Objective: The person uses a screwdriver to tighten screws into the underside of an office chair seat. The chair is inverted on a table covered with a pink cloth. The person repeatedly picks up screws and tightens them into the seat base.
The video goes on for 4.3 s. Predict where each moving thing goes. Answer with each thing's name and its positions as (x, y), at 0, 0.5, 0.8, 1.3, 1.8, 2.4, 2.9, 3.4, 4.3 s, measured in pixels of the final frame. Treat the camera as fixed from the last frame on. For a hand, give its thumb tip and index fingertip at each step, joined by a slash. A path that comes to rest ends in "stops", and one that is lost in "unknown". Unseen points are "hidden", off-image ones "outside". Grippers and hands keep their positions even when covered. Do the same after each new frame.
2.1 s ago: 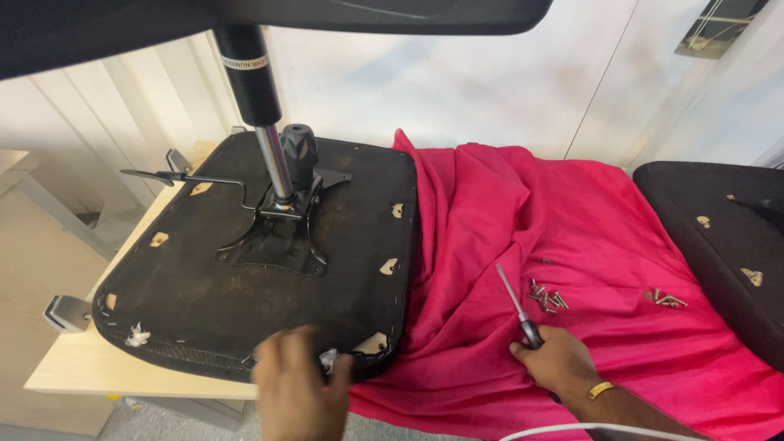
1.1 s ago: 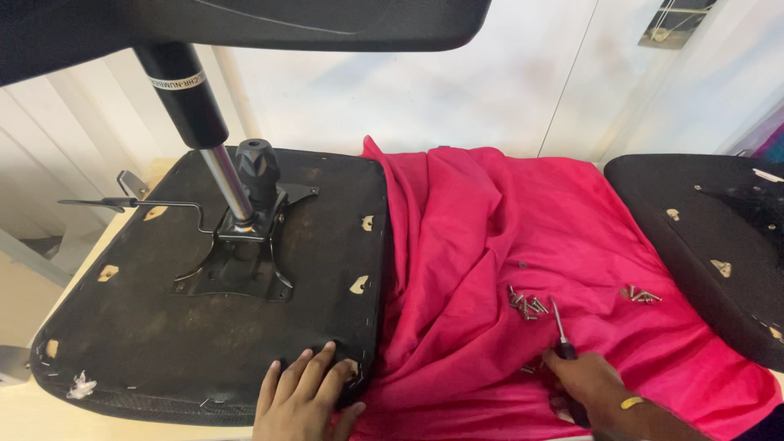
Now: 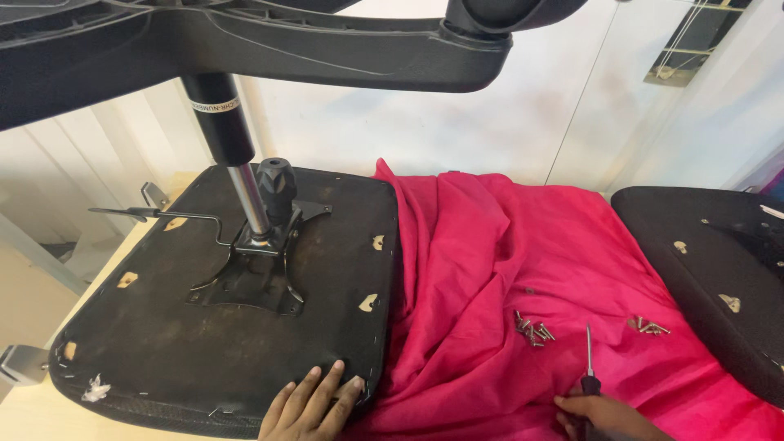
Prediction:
black-handled screwdriver: (590, 383) (588, 377) (573, 369) (599, 366) (473, 343) (391, 370) (391, 349) (389, 353) (397, 360)
small silver screw: hidden hidden hidden (566, 371) (439, 360) (368, 397) (367, 384) hidden hidden
left hand: (351, 405)/(353, 377) (353, 432)/(353, 384) (351, 439)/(351, 384) (360, 434)/(366, 373) (354, 432)/(371, 383) (355, 424)/(369, 378) (342, 414)/(361, 391) (352, 384)/(357, 379) (356, 412)/(356, 398)
right hand: (556, 400)/(567, 410) (556, 389)/(557, 395) (547, 384)/(554, 388) (570, 370)/(568, 375) (446, 361)/(445, 364) (372, 398)/(371, 400) (371, 378)/(373, 382) (368, 384)/(368, 391) (373, 392)/(376, 395)

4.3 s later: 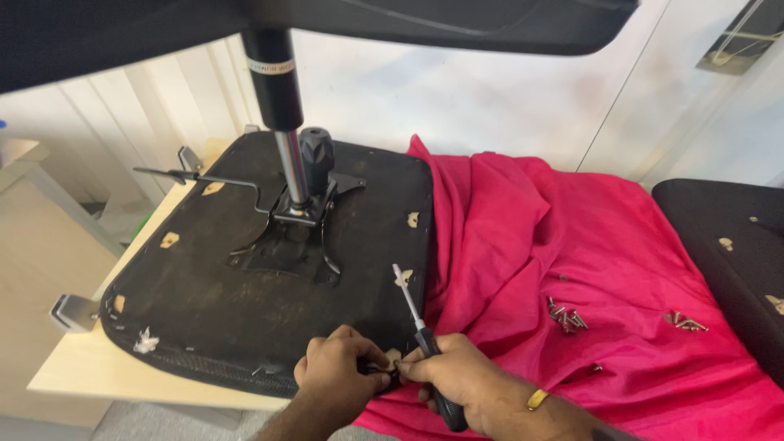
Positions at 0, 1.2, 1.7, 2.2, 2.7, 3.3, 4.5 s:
black-handled screwdriver: (425, 338) (457, 332) (454, 328) (438, 320) (413, 309) (424, 310) (405, 316)
left hand: (384, 385)/(383, 371) (398, 364)/(398, 361) (395, 365)/(398, 361) (391, 364)/(394, 360) (397, 367)/(395, 354) (412, 362)/(404, 340) (411, 349)/(384, 358)
right hand: (401, 367)/(403, 370) (486, 352)/(462, 320) (496, 340)/(473, 316) (459, 327)/(424, 307) (416, 305)/(398, 262) (437, 277)/(408, 251) (408, 290)/(396, 268)

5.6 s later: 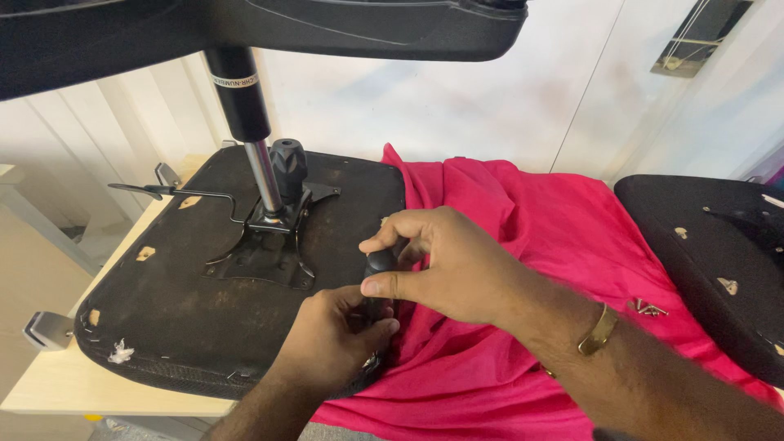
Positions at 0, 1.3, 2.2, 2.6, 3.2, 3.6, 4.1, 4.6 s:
black-handled screwdriver: (376, 306) (384, 295) (383, 295) (385, 294) (383, 290) (386, 301) (388, 294) (387, 291)
left hand: (393, 329)/(388, 322) (405, 307)/(389, 288) (397, 314)/(378, 303) (390, 312)/(380, 301) (400, 312)/(378, 297) (401, 325)/(386, 301) (398, 320)/(385, 293) (398, 316)/(381, 294)
right hand: (369, 292)/(365, 260) (378, 272)/(375, 245) (380, 278)/(371, 247) (383, 275)/(375, 241) (384, 270)/(384, 245) (380, 291)/(373, 258) (386, 281)/(373, 246) (386, 274)/(369, 242)

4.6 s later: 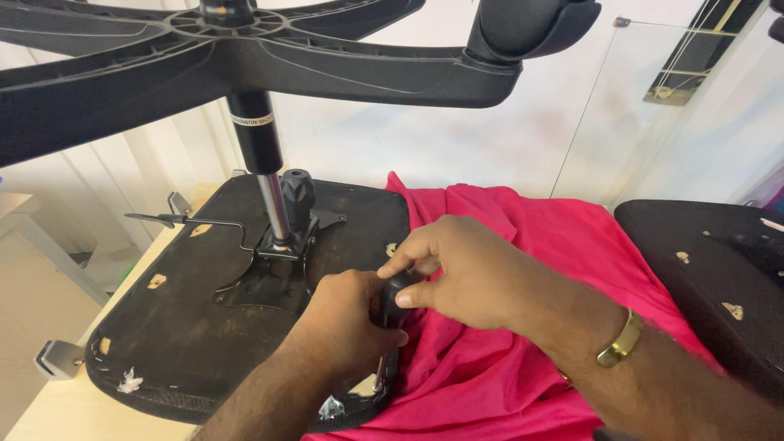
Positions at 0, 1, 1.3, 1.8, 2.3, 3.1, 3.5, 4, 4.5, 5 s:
left hand: (401, 344)/(384, 323) (394, 342)/(382, 315) (355, 321)/(362, 270) (385, 319)/(384, 295) (396, 334)/(386, 299) (407, 334)/(392, 273) (407, 334)/(388, 274) (404, 335)/(389, 264) (407, 337)/(393, 259) (411, 334)/(395, 244)
right hand: (389, 304)/(373, 273) (382, 303)/(365, 274) (391, 298)/(403, 276) (390, 279)/(376, 263) (392, 294)/(375, 272) (389, 307)/(362, 274) (400, 295)/(375, 258) (409, 307)/(398, 278) (406, 298)/(400, 275) (405, 304)/(407, 278)

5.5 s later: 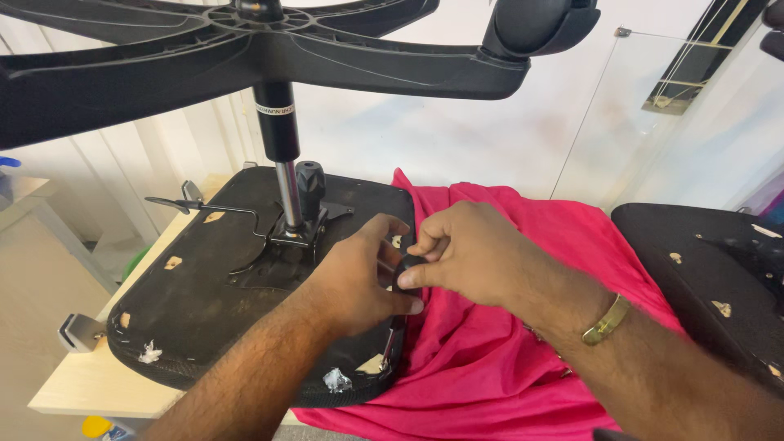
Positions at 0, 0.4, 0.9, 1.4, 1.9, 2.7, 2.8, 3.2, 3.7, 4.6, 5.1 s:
left hand: (418, 311)/(404, 231) (410, 309)/(419, 225) (422, 318)/(427, 251) (433, 320)/(423, 239) (425, 324)/(418, 242) (414, 305)/(405, 225) (423, 312)/(413, 226) (427, 318)/(420, 227) (434, 314)/(429, 227) (416, 306)/(416, 242) (431, 321)/(417, 233)
right hand: (403, 280)/(425, 264) (406, 285)/(428, 270) (414, 297)/(424, 276) (396, 290)/(419, 280) (396, 287)/(422, 284) (404, 270)/(401, 261) (392, 281)/(415, 277) (408, 283)/(407, 265) (409, 282)/(421, 274) (423, 286)/(417, 253) (420, 292)/(431, 270)

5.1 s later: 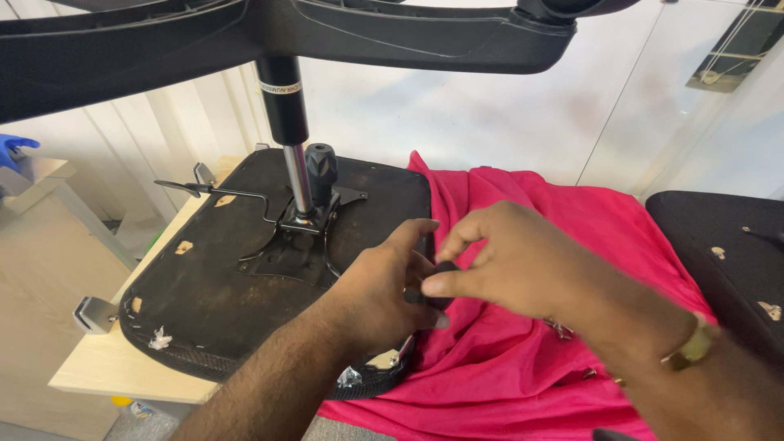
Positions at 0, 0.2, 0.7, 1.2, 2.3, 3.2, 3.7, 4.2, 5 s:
left hand: (449, 321)/(435, 224) (435, 317)/(433, 222) (439, 320)/(436, 230) (435, 326)/(418, 219) (434, 327)/(428, 227) (437, 330)/(434, 222) (448, 318)/(444, 216) (446, 326)/(445, 240) (442, 310)/(440, 231)
right hand: (437, 289)/(450, 264) (448, 297)/(436, 276) (437, 302)/(411, 269) (432, 283)/(442, 269) (440, 285)/(458, 274) (433, 291)/(459, 278) (432, 285)/(458, 277) (416, 286)/(449, 281) (440, 298)/(433, 275)

